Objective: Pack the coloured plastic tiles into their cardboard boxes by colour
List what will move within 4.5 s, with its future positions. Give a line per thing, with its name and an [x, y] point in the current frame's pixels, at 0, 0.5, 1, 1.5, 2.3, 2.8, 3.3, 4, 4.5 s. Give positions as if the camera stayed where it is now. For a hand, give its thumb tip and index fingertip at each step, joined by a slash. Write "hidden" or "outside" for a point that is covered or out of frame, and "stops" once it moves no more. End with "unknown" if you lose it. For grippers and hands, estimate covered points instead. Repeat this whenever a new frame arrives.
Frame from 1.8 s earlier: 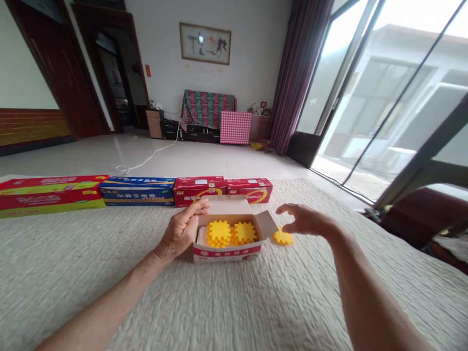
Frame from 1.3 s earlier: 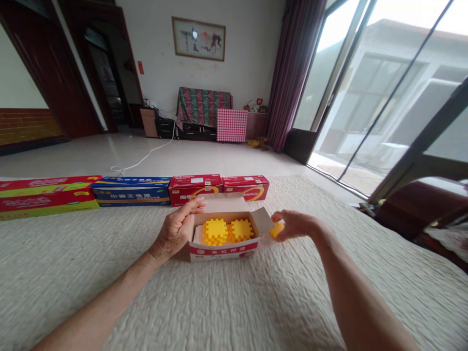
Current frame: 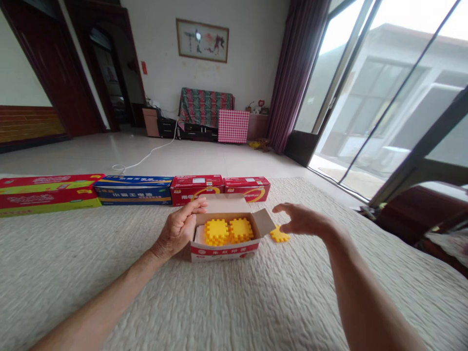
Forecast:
white and red cardboard box: [225, 239] [225, 239] [220, 239] [225, 236] [195, 272] [184, 277] [188, 274] [171, 285] [179, 284]
yellow plastic tile: [279, 235] [281, 225] [212, 225] [169, 283] [169, 283] [169, 283] [169, 283] hidden hidden
left hand: [195, 216]/[205, 200] [195, 216]/[205, 199] [193, 214]/[202, 199] [188, 207]/[190, 195] [131, 251]/[134, 237] [150, 241]/[163, 226] [155, 247]/[166, 222] [147, 250]/[156, 234] [149, 241]/[165, 231]
right hand: [284, 229]/[272, 213] [283, 231]/[279, 222] [221, 235]/[216, 214] [267, 208]/[270, 195] [235, 251]/[236, 233] [219, 263]/[226, 235] [226, 252]/[232, 226] [185, 300]/[203, 256] [209, 271]/[214, 255]

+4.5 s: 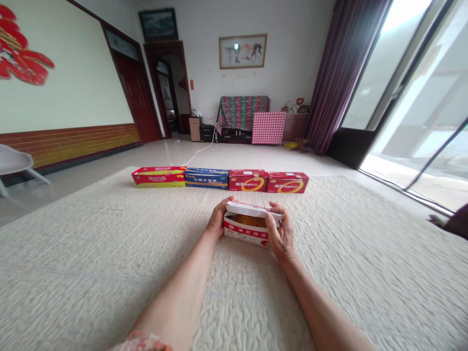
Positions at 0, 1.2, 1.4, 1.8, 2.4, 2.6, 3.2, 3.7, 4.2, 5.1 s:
white and red cardboard box: [249, 224] [204, 233] [205, 234] [205, 232] [204, 233] [204, 235] [204, 233] [205, 231] [208, 232] [218, 227]
left hand: [232, 200]/[235, 199] [180, 214]/[191, 206] [181, 215]/[192, 206] [182, 216]/[191, 206] [183, 220]/[186, 208] [184, 220]/[186, 208] [186, 219]/[187, 206] [187, 223]/[186, 207] [187, 226]/[192, 213] [203, 223]/[207, 212]
right hand: [269, 216]/[271, 211] [223, 232]/[225, 224] [225, 231]/[226, 223] stops

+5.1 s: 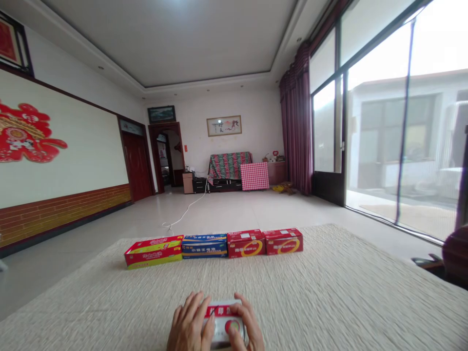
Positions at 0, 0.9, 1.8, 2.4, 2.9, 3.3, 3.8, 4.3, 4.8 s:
white and red cardboard box: [223, 322] [211, 332] [209, 340] [208, 346] [205, 348] [210, 342] [217, 338] [218, 339] [222, 340]
left hand: [206, 318]/[209, 300] [190, 324]/[191, 303] [178, 332]/[186, 314] [176, 331]/[189, 317] [180, 335]/[191, 319] [181, 337]/[191, 320] [186, 338]/[190, 315] [187, 340]/[189, 315] [192, 328]/[195, 298]
right hand: [233, 325]/[230, 312] [238, 321]/[238, 297] [232, 334]/[234, 305] outside/[215, 320] [219, 342]/[211, 322] [221, 317]/[221, 312] [236, 278]/[241, 268] [228, 307]/[237, 309] [243, 307]/[242, 289]

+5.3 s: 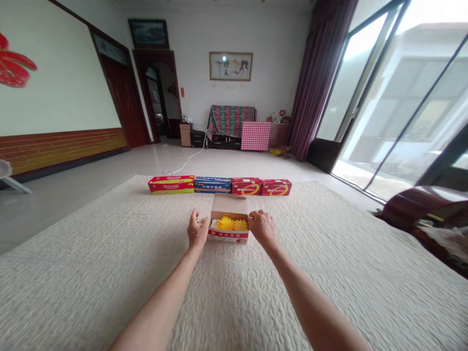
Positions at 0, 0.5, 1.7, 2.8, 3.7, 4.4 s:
white and red cardboard box: [229, 228] [229, 229] [229, 228] [230, 228] [226, 210] [221, 203]
pile of yellow plastic tiles: [232, 224] [232, 224] [232, 224] [232, 224] [232, 224] [220, 220]
left hand: [205, 218]/[199, 209] [208, 217]/[210, 221] [209, 217]/[212, 208] [209, 214]/[214, 208] [208, 208]/[211, 198] [202, 205]/[205, 199]
right hand: [251, 219]/[249, 218] [249, 223]/[247, 212] [249, 222]/[247, 213] [249, 217]/[244, 212] [243, 212]/[240, 204] [238, 214]/[236, 206]

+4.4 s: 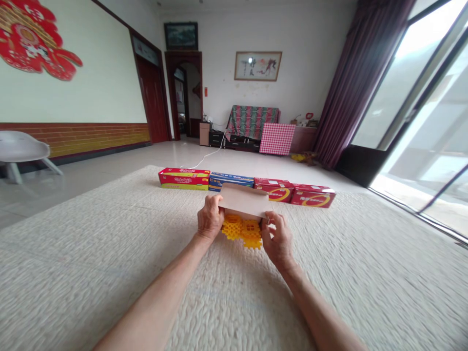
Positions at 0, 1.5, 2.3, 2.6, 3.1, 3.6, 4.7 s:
white and red cardboard box: [244, 207] [296, 246] [312, 264] [320, 270] [346, 274] [348, 273] [344, 272]
pile of yellow plastic tiles: [242, 231] [254, 303] stops
left hand: [217, 207]/[221, 199] [260, 217]/[266, 209] [274, 227]/[275, 228] [274, 229]/[274, 232] [295, 232]/[284, 222] [291, 227]/[278, 214] [296, 239]/[288, 220]
right hand: [267, 225]/[265, 215] [324, 234]/[315, 222] [337, 251]/[326, 234] [341, 248]/[334, 243] [391, 261]/[367, 249] [369, 247]/[358, 250] [359, 260]/[352, 236]

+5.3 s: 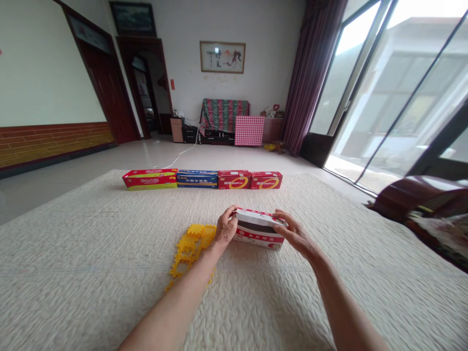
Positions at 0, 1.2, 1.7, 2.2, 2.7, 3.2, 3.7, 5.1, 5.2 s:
white and red cardboard box: [258, 228] [256, 228] [310, 210] [348, 208] [357, 212] stops
pile of yellow plastic tiles: [189, 253] [189, 253] [189, 253] [189, 253] [189, 253] [181, 270] [189, 262] [180, 223] [180, 223]
left hand: [236, 215]/[239, 206] [239, 215]/[243, 210] [262, 218]/[267, 216] [267, 225]/[269, 227] [224, 232]/[229, 233] [196, 265]/[198, 242] [187, 309]/[190, 253] [222, 218]/[226, 212] [226, 214]/[228, 214]
right hand: [274, 224]/[271, 217] [276, 236]/[268, 223] [324, 215]/[323, 207] [347, 210]/[362, 199] [238, 235]/[236, 221] [201, 258]/[210, 234] [202, 285]/[214, 239] [238, 202]/[237, 192] [249, 198]/[247, 189]

